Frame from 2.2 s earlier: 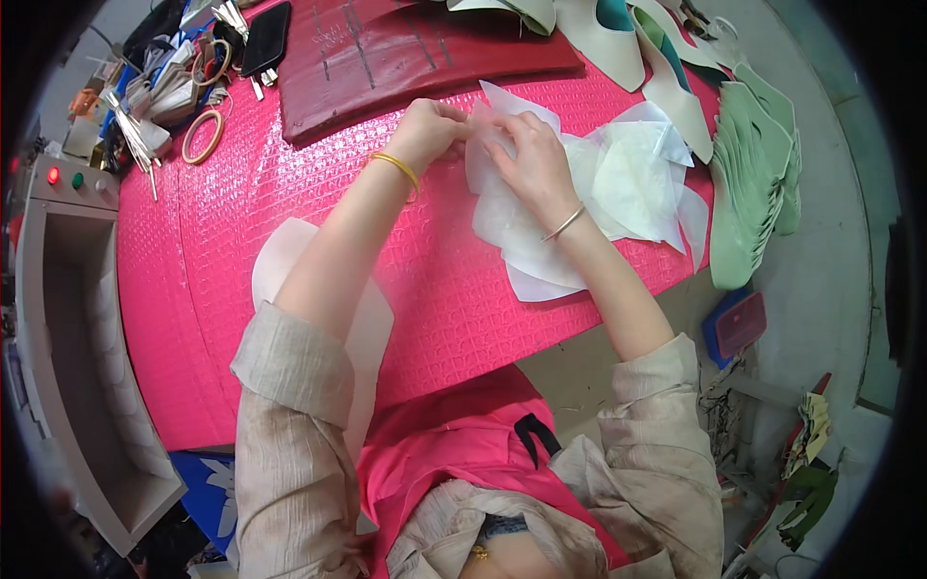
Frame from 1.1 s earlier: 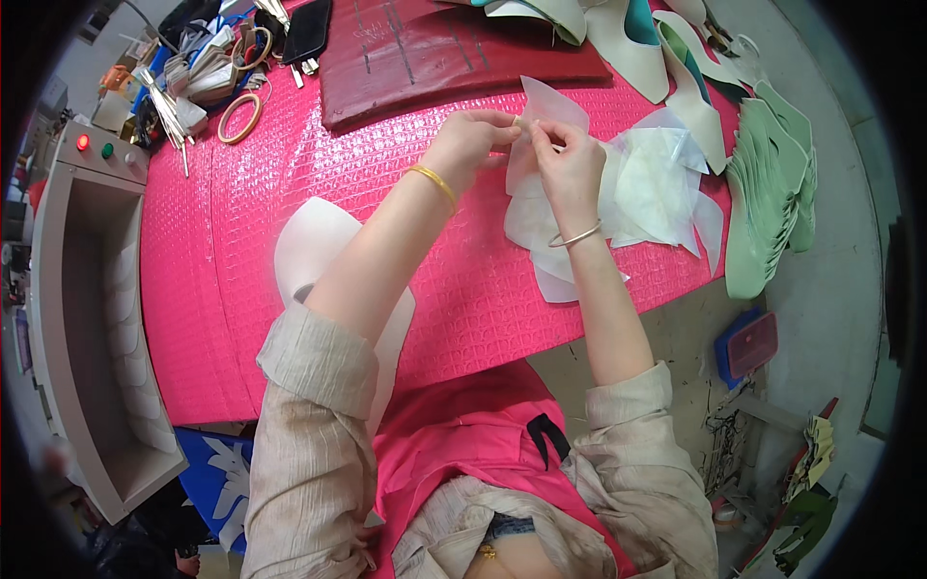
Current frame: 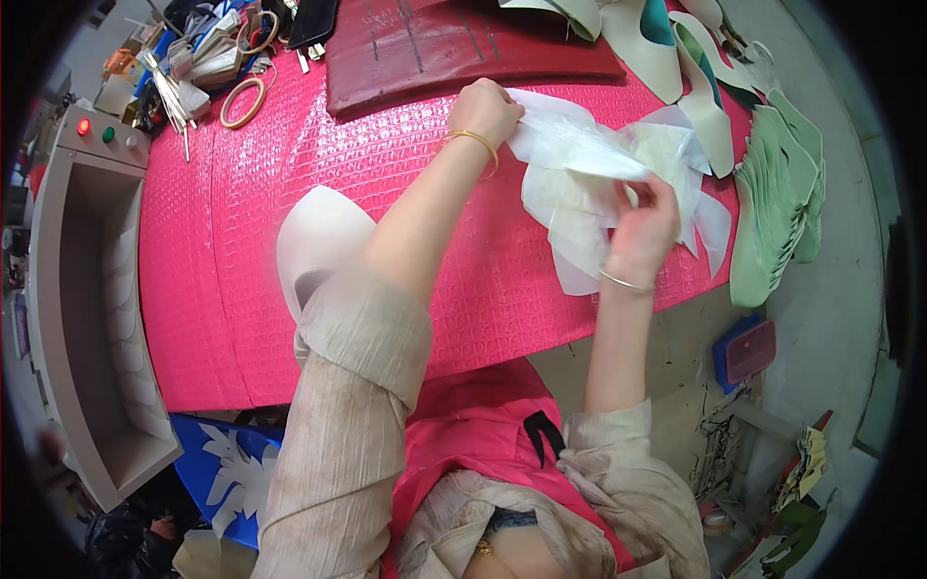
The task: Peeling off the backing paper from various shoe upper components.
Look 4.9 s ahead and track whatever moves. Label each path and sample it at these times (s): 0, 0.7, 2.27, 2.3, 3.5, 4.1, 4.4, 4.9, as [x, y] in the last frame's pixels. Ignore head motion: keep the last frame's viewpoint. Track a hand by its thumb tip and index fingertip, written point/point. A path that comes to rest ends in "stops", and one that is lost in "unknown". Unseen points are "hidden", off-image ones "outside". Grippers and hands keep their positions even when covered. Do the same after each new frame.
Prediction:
white shoe upper with green and teal lining: [324, 239] [324, 239] [324, 239] [324, 239] [396, 351] [258, 262] [267, 214] [267, 214]
white adhesive toe patch: [553, 130] [550, 119] [346, 320] [346, 321] [341, 309] [238, 222] [262, 192] [262, 192]
translucent backing paper: [605, 162] [768, 138] hidden hidden hidden hidden hidden hidden
left hand: [521, 113]/[511, 111] [582, 129]/[566, 137] [307, 335]/[314, 343] [306, 334]/[313, 343] [330, 394]/[320, 365] [146, 301]/[141, 287] [137, 229]/[136, 224] [147, 222]/[136, 220]
right hand: [648, 176]/[643, 174] [781, 198]/[777, 187] [341, 297]/[363, 303] [340, 297]/[363, 303] [366, 383]/[335, 343] [300, 226]/[309, 215] [337, 177]/[315, 144] [349, 169]/[325, 156]

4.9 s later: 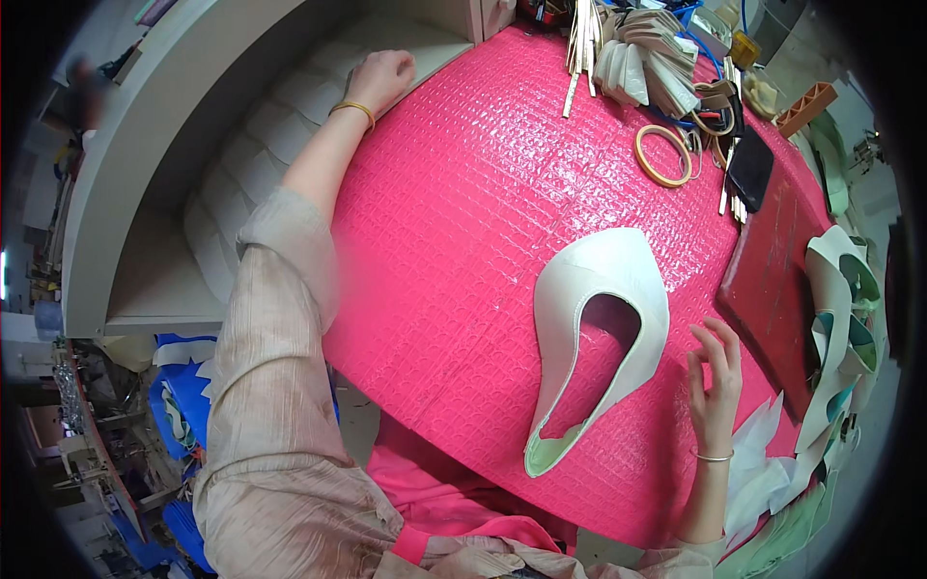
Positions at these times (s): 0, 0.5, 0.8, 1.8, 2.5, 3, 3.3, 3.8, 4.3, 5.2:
white shoe upper with green and teal lining: [603, 282] [603, 282] [603, 282] [603, 282] [603, 282] [603, 282] [603, 282] [638, 343] [682, 382] [666, 447]
white curved heel stiffener: [348, 65] [331, 70] [394, 72] [817, 286] [797, 383] [775, 396] [764, 417] [750, 512] outside outside
left hand: [420, 79]/[406, 60] [386, 61]/[377, 54] [343, 35]/[341, 34] [504, 28]/[523, 5] [497, 64]/[507, 22] [511, 33]/[516, 0] [565, 40]/[569, 13] [585, 492]/[572, 461] [654, 552]/[670, 512] [828, 518]/[800, 516]
right hand: [696, 356]/[699, 330] [687, 353]/[686, 330] [654, 312]/[647, 286] [827, 292]/[821, 254] [810, 395]/[809, 330] [784, 429]/[783, 380] [778, 443]/[777, 389] [731, 513]/[781, 458] [686, 565]/[781, 526] [680, 560]/[773, 528]

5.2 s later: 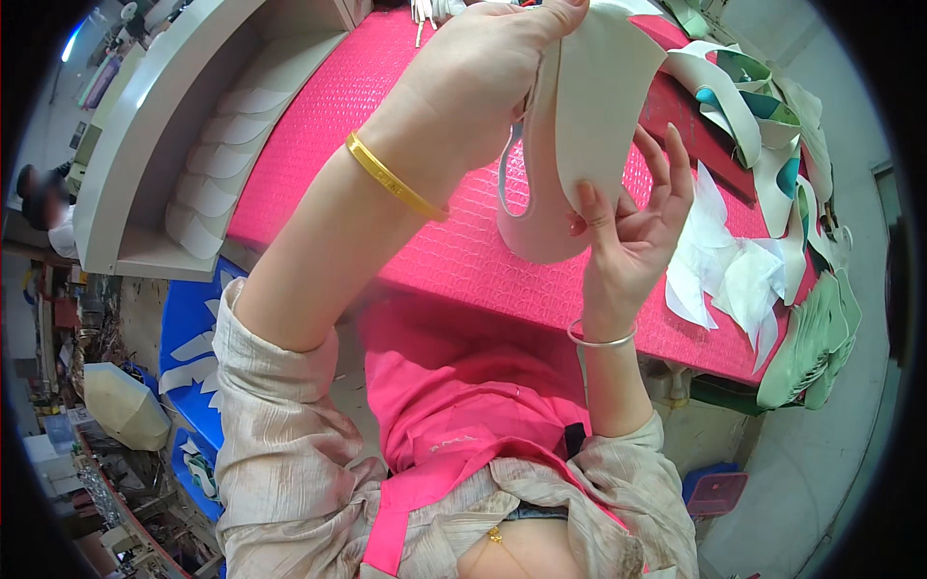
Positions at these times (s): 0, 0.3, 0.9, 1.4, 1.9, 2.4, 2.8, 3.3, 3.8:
white shoe upper with green and teal lining: [547, 166] [555, 164] [558, 146] [546, 167] [548, 167] [554, 191] [549, 187] [499, 172] [504, 176]
white curved heel stiffener: [601, 94] [608, 94] [622, 190] [562, 219] [535, 251] [547, 244] [544, 233] [490, 182] [489, 184]
left hand: outside/[601, 43] outside/[613, 31] [549, 223]/[548, 206] [534, 276]/[543, 252] [544, 256]/[544, 216] [530, 293]/[531, 268] [510, 273]/[524, 261] [439, 134]/[472, 146] [436, 129]/[466, 148]
right hand: [588, 183]/[675, 134] [579, 177]/[650, 130] [647, 191]/[650, 171] [583, 165]/[584, 153] [540, 213]/[545, 203] [576, 174]/[576, 168] [584, 130]/[581, 137] [500, 236]/[491, 214] [510, 222]/[501, 231]

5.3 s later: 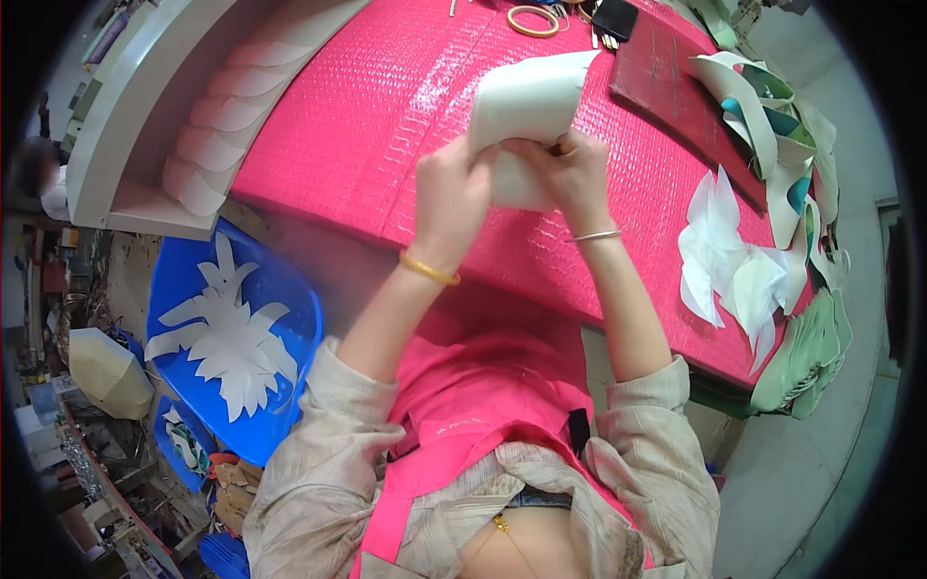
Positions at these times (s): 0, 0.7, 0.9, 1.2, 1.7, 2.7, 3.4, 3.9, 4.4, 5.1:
white shoe upper with green and teal lining: [524, 123] [517, 151] [484, 91] [556, 125] [537, 94] [559, 153] [585, 227] [616, 215] [601, 204] [539, 196]
left hand: [502, 156]/[486, 129] [420, 123]/[452, 114] [356, 74]/[437, 28] [455, 28]/[552, 37] [553, 206]/[571, 170] [532, 212]/[569, 177] [497, 262]/[526, 265] [579, 246]/[610, 217] [582, 235]/[591, 221] [523, 249]/[528, 240]
right hand: [511, 143]/[520, 132] [536, 79]/[530, 110] [601, 120]/[598, 126] [564, 72]/[578, 64] [643, 49]/[626, 75] [597, 68]/[593, 86] [632, 197]/[667, 199] [625, 208]/[609, 169] [645, 256]/[645, 249] [586, 248]/[584, 245]

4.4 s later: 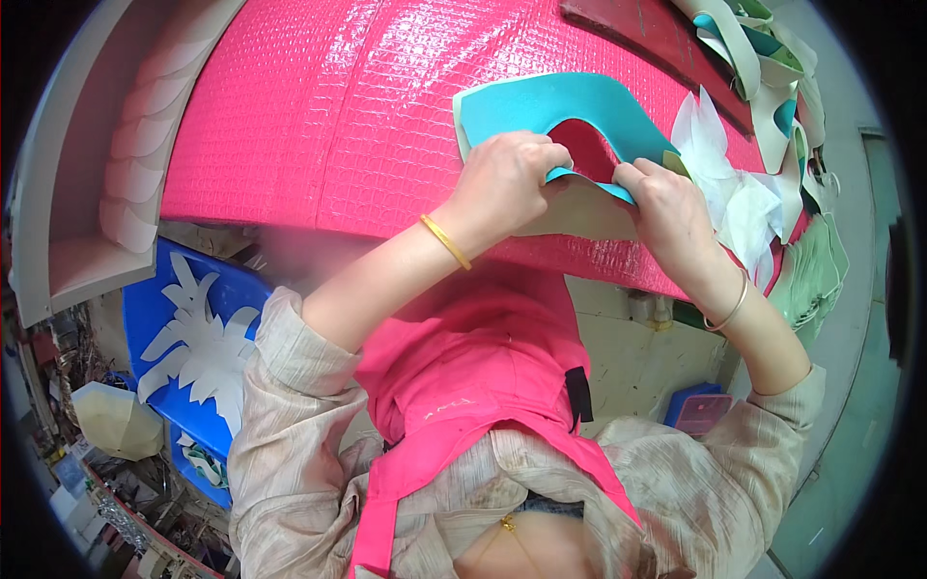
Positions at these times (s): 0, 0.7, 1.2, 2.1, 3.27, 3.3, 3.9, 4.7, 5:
white shoe upper with green and teal lining: [572, 145] [496, 144] [479, 123] [471, 136] [523, 120] [542, 112] [629, 102] [629, 149] [616, 110]
left hand: [554, 183]/[563, 166] [486, 209]/[490, 198] [493, 171]/[479, 161] [512, 220]/[513, 184] [579, 198]/[583, 170] [580, 194]/[583, 168] [577, 194]/[571, 193] [530, 192]/[524, 188] [506, 199]/[503, 191]
right hand: [632, 200]/[632, 192] [560, 197]/[558, 193] [541, 173]/[541, 150] [535, 165]/[535, 143] [579, 128]/[565, 104] [588, 122]/[573, 97] [654, 155]/[637, 129] [601, 226]/[597, 198] [614, 178]/[600, 160]

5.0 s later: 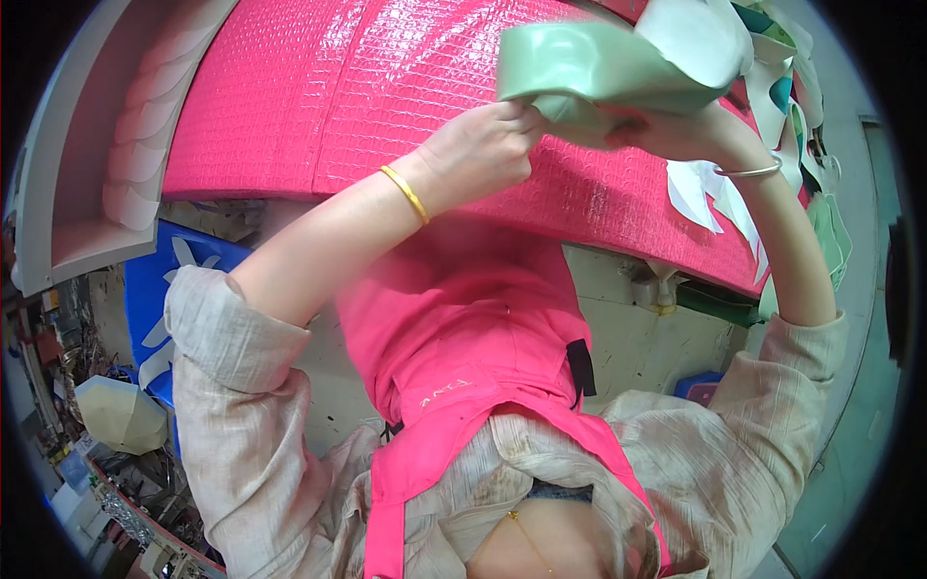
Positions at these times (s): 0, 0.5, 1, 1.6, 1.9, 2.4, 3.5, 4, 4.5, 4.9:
white shoe upper with green and teal lining: [608, 72] [517, 63] [506, 59] [554, 54] [559, 47] [515, 57] [490, 63] [539, 64] [485, 82] [491, 81]
left hand: [501, 159]/[499, 152] [484, 161]/[494, 144] [509, 168]/[513, 139] [507, 161]/[504, 154] [505, 153]/[502, 150] [476, 165]/[474, 162] [486, 166]/[499, 148] [496, 164]/[504, 152] [482, 197]/[478, 161] [496, 189]/[499, 153]
right hand: [610, 140]/[595, 123] [528, 110]/[520, 93] [534, 118]/[525, 98] [595, 114]/[589, 95] [597, 121]/[591, 104] [522, 130]/[525, 109] [519, 115]/[523, 100] [564, 126]/[554, 98] [503, 139]/[493, 109] [520, 133]/[503, 113]

